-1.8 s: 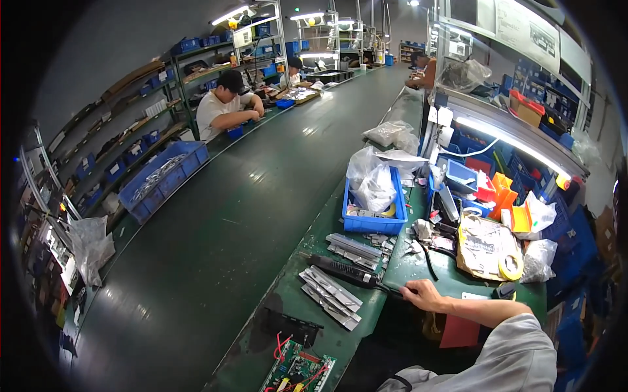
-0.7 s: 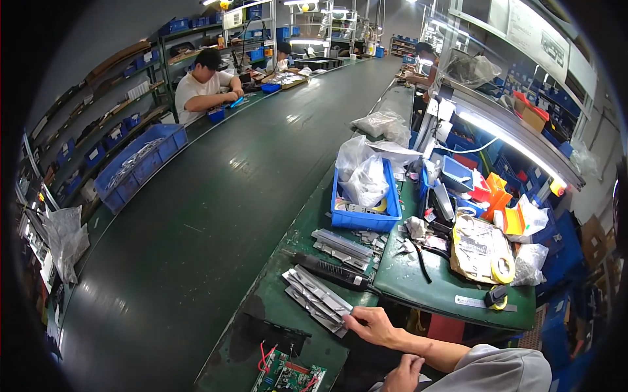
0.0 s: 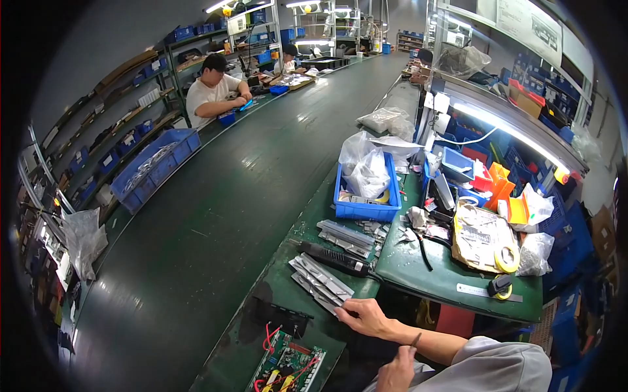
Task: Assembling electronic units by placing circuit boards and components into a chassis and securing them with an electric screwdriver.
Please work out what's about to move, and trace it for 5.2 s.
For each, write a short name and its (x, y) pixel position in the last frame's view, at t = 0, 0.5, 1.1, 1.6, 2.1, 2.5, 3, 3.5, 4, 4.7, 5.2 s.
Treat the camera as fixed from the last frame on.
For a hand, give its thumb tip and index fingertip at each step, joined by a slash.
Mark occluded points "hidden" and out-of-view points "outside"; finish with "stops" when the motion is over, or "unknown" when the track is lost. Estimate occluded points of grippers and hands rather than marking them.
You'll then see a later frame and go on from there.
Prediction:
metal tweezers: (415, 342) (423, 346) outside outside stops
green circuit board in black chassis: (286, 367) (286, 367) (286, 367) (282, 374) (281, 378) stops
left hand: (408, 352)/(404, 350) (419, 359)/(412, 360) outside outside outside outside outside/(226, 383) outside/(239, 381) outside/(235, 380) (269, 377)/(252, 363) (269, 376)/(252, 363)
right hand: (336, 312)/(347, 315) (333, 323)/(347, 325) (336, 338)/(346, 342) (331, 356)/(322, 341) (329, 358)/(315, 348) (326, 369)/(313, 366) (323, 369)/(310, 365) (322, 368)/(312, 365) (322, 368)/(313, 366) (317, 376)/(306, 376) (313, 389)/(297, 388)

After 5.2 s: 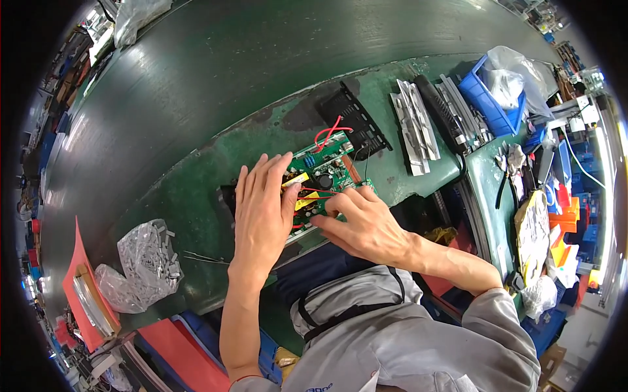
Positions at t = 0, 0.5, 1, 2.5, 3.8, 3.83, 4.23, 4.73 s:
left hand: (293, 185)/(285, 156) (292, 185)/(286, 157) (293, 185)/(286, 162) (290, 178)/(282, 155) (278, 183)/(271, 165) (278, 183)/(270, 166) (277, 184)/(271, 166) (271, 182)/(267, 165)
right hand: (328, 235)/(315, 222) (322, 231)/(314, 222) (308, 247)/(297, 236) (422, 133)/(432, 128) (457, 119)/(463, 113) (455, 121)/(461, 113) (458, 110)/(460, 111) (469, 102)/(460, 106)

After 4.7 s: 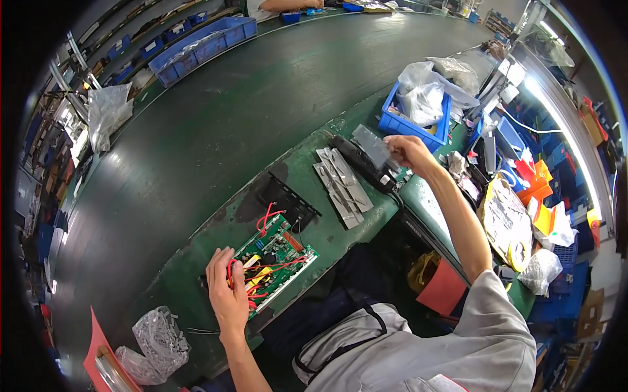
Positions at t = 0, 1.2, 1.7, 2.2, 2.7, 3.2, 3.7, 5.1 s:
ribbed aluminium heat sink bar: (374, 147) (296, 302) (305, 306) (308, 305) (301, 288) (300, 289) (307, 295) (296, 290)
left hand: (234, 265)/(229, 253) (281, 307)/(288, 302) (291, 316)/(291, 309) (296, 313)/(292, 305) (292, 300)/(287, 287) (291, 300)/(286, 289) (297, 311)/(291, 294) (285, 307)/(276, 295)
right hand: (388, 137)/(382, 144) (330, 295)/(321, 285) (331, 300)/(319, 295) (331, 297)/(312, 291) (317, 283)/(305, 272) (318, 282)/(306, 272) (326, 287)/(306, 281) (321, 280)/(309, 267)

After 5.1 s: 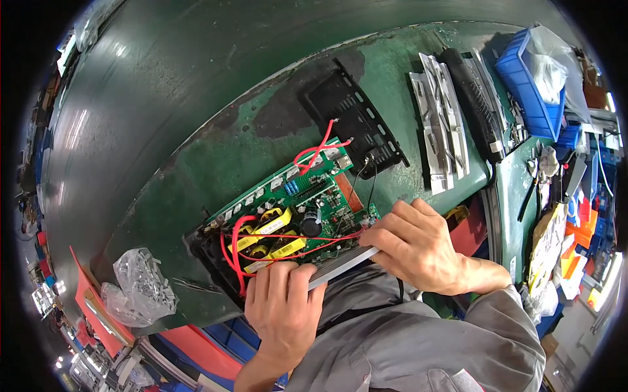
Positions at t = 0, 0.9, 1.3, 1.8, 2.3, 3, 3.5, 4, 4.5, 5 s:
ribbed aluminium heat sink bar: (334, 268) (304, 294) (304, 290) (305, 282) (313, 279) (324, 273) (329, 270) (334, 266) (341, 262) (341, 259)
left hand: (311, 281)/(304, 273) (277, 306)/(272, 296) (280, 296)/(272, 292) (280, 291)/(266, 284) (288, 295)/(274, 288) (291, 296)/(281, 287) (292, 303)/(285, 299) (313, 286)/(310, 267) (321, 275)/(322, 258) (320, 275)/(323, 255)
right hand: (372, 257)/(364, 241) (336, 286)/(315, 274) (335, 283)/(316, 271) (333, 280)/(321, 264) (344, 272)/(329, 258) (325, 233)/(316, 199) (337, 27)/(304, 5) (369, 261)/(363, 239) (361, 252)/(362, 241) (374, 258)/(367, 236)

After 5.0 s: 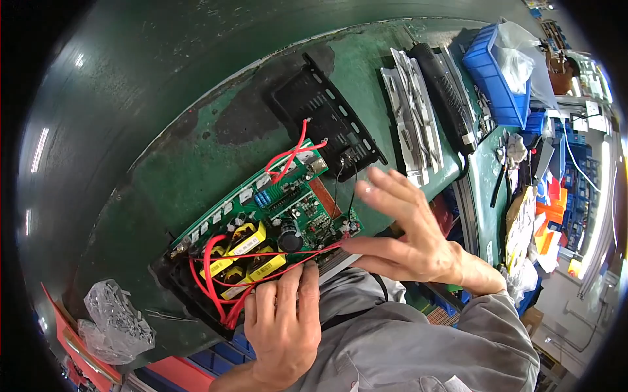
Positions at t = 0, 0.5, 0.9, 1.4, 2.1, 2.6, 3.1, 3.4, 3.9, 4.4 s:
black electric screwdriver: (446, 96) (445, 92) (457, 97) (382, 274) (340, 299) (338, 296) (337, 298) (345, 286) stops
green circuit board in black chassis: (262, 242) (262, 242) (257, 238) (267, 227) stops
ribbed aluminium heat sink bar: (324, 269) (327, 262) (317, 258) (315, 248) (308, 255) (309, 253) (313, 251) (323, 249) (320, 246) (319, 244)
left hand: (303, 289)/(304, 267) (301, 282)/(306, 264) (300, 275)/(301, 261) (294, 274)/(303, 258) (294, 274)/(299, 258) (293, 272)/(298, 256) (292, 278)/(296, 261) (310, 267)/(313, 251) (314, 259)/(316, 241) (311, 258)/(314, 240)
right hand: (357, 263)/(349, 241) (456, 125)/(470, 113) (457, 118)/(464, 117) (381, 330)/(387, 292) (370, 312)/(351, 297) (365, 313)/(350, 298) (358, 290)/(320, 312) (374, 301)/(356, 285) stops

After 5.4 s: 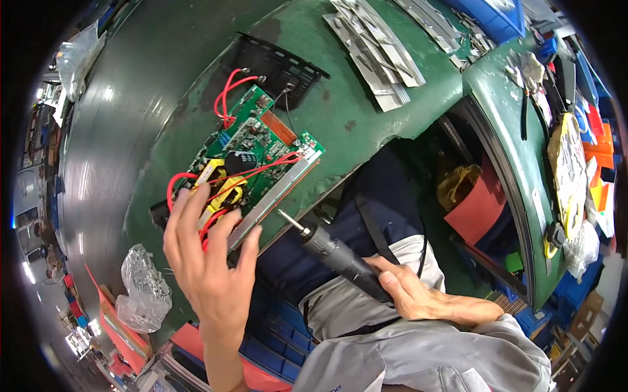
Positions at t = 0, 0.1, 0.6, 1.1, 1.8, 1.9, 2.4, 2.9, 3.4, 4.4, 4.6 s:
black electric screwdriver: (344, 263) (340, 263) (333, 267) (333, 267) (337, 269) (339, 270) (355, 282) (360, 288) (346, 283) (317, 280) (329, 286)
green circuit board in black chassis: (237, 171) (238, 170) (240, 173) (240, 172) (238, 174) (240, 173) (235, 178) (238, 185) (236, 176) (236, 170) (240, 171)
ribbed aluminium heat sink bar: (271, 199) (273, 197) (275, 197) (274, 198) (284, 199) (287, 200) (277, 202) (279, 203) (281, 200) (276, 199) (284, 204)
left hand: (247, 233)/(233, 216) (241, 236)/(229, 223) (238, 234)/(230, 219) (240, 235)/(231, 221) (242, 239)/(235, 223) (247, 241)/(240, 227) (244, 238)/(238, 210) (248, 241)/(245, 214) (238, 251)/(226, 232) (228, 249)/(221, 235) (237, 254)/(230, 235)
right hand: (380, 273)/(359, 262) (371, 276)/(354, 262) (362, 279)/(348, 264) (363, 279)/(349, 265) (369, 277)/(352, 270) (370, 281)/(351, 270) (377, 288)/(359, 279) (377, 282)/(354, 286) (369, 290)/(355, 278) (347, 291)/(337, 278) (354, 285)/(339, 298)

